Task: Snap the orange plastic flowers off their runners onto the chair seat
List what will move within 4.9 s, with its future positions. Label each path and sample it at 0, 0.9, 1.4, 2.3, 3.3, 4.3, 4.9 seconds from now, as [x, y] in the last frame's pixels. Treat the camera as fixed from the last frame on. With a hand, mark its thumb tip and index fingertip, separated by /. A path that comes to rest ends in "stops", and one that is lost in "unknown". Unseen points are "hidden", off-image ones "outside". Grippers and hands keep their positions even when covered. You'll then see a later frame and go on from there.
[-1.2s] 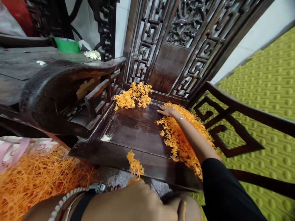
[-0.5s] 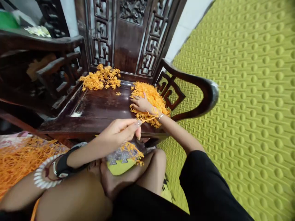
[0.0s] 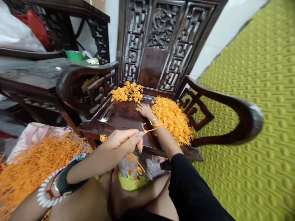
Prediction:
orange plastic flower runner: [140, 138] [136, 124] [138, 126] [130, 133] [124, 128] [115, 120] [126, 124]
large pile of orange plastic flowers: [172, 119] [162, 109] [164, 110] [168, 115] [168, 113] [171, 114] [167, 110]
left hand: [141, 134]/[137, 151] [136, 120]/[136, 132] [139, 122]/[137, 135] [130, 131]/[126, 145] [123, 127]/[120, 140] [111, 117]/[109, 134] [122, 122]/[120, 138]
right hand: [138, 112]/[138, 107] [147, 103]/[149, 101] [147, 102]/[149, 100] [150, 102]/[152, 101] [153, 98]/[156, 98] [156, 97]/[160, 96] [147, 92]/[147, 94]

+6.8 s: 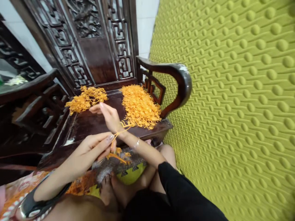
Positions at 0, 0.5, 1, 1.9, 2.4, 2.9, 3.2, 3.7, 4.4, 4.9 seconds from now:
orange plastic flower runner: [115, 138] [157, 145] [146, 152] [168, 175] [180, 175] [164, 162] [162, 145] [146, 171] [180, 192] [172, 190]
left hand: [113, 137]/[110, 153] [161, 138]/[157, 151] [153, 128]/[157, 134] [152, 138]/[153, 128] [142, 138]/[138, 141] [171, 161]/[169, 163] [160, 146]/[165, 145] [163, 141]/[155, 144] [182, 205]/[182, 219] [173, 209]/[184, 201]
right hand: [103, 101]/[92, 108] [176, 139]/[163, 131] [173, 159]/[154, 144] [203, 168]/[177, 171] [195, 178]/[176, 174] [167, 156]/[164, 183] [160, 172]/[166, 139] [171, 134]/[163, 143] [261, 206]/[209, 207] unknown

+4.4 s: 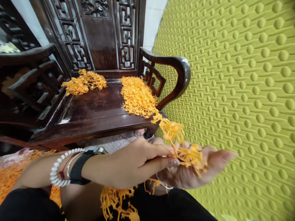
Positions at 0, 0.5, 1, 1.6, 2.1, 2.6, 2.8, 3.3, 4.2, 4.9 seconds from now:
orange plastic flower runner: [173, 153] [166, 152] [146, 135] [132, 127] [127, 136] [121, 139] [119, 136] [113, 131] [124, 134] [122, 140]
handful of orange plastic flowers: hidden hidden hidden hidden hidden [192, 139] [149, 110] [143, 92] hidden hidden
left hand: [174, 160]/[172, 172] [167, 162]/[174, 162] [154, 138]/[156, 146] [143, 127]/[135, 144] [142, 135]/[133, 154] [133, 137]/[126, 159] [135, 139]/[124, 158] [131, 130]/[130, 144] [131, 137]/[127, 149] [126, 138]/[125, 153]

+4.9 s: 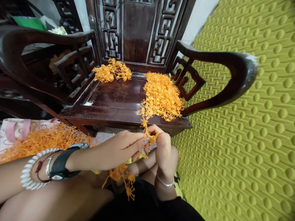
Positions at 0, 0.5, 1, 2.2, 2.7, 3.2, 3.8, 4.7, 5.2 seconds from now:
orange plastic flower runner: [143, 140] [152, 154] [116, 172] [153, 130] [159, 131] [158, 107] [148, 103] [151, 122] [166, 153]
left hand: [148, 140]/[142, 154] [154, 157]/[139, 172] [141, 147]/[132, 169] [163, 128]/[153, 139] [171, 129]/[168, 140] [171, 104]/[164, 121] [159, 100]/[164, 113] [156, 124]/[147, 136] [174, 154]/[157, 169]
right hand: [163, 132]/[146, 140] [187, 139]/[172, 157] [240, 115]/[207, 133] [166, 126]/[162, 143] [179, 123]/[167, 141] unknown

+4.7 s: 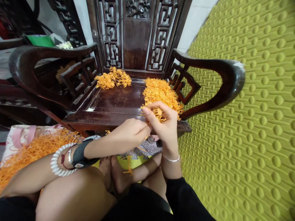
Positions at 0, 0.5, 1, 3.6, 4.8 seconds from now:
orange plastic flower runner: [147, 126] [160, 155] [152, 155] outside hidden
handful of orange plastic flowers: hidden [182, 138] [248, 145] [160, 83] hidden
left hand: [152, 128]/[145, 139] [167, 156]/[152, 170] [152, 154]/[132, 172] outside [144, 85]/[156, 88]
right hand: [143, 110]/[147, 113] [185, 121]/[194, 143] [254, 111]/[231, 127] [153, 81]/[159, 83] [138, 143]/[127, 133]

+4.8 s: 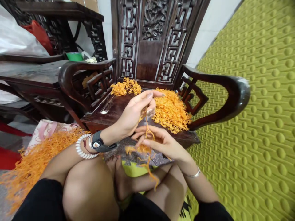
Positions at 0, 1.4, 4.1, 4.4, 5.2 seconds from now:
orange plastic flower runner: [147, 140] [160, 144] [135, 164] [134, 133] [137, 126]
small orange plastic flower piece: hidden hidden [183, 182] [194, 132] [166, 105]
left hand: [155, 93]/[164, 96] [164, 128]/[165, 127] [130, 159]/[122, 165] [132, 134]/[125, 143] [134, 125]/[127, 137]
right hand: [147, 140]/[138, 131] [150, 143]/[145, 152] [183, 184]/[191, 198] [191, 134]/[188, 131] [166, 106]/[162, 106]

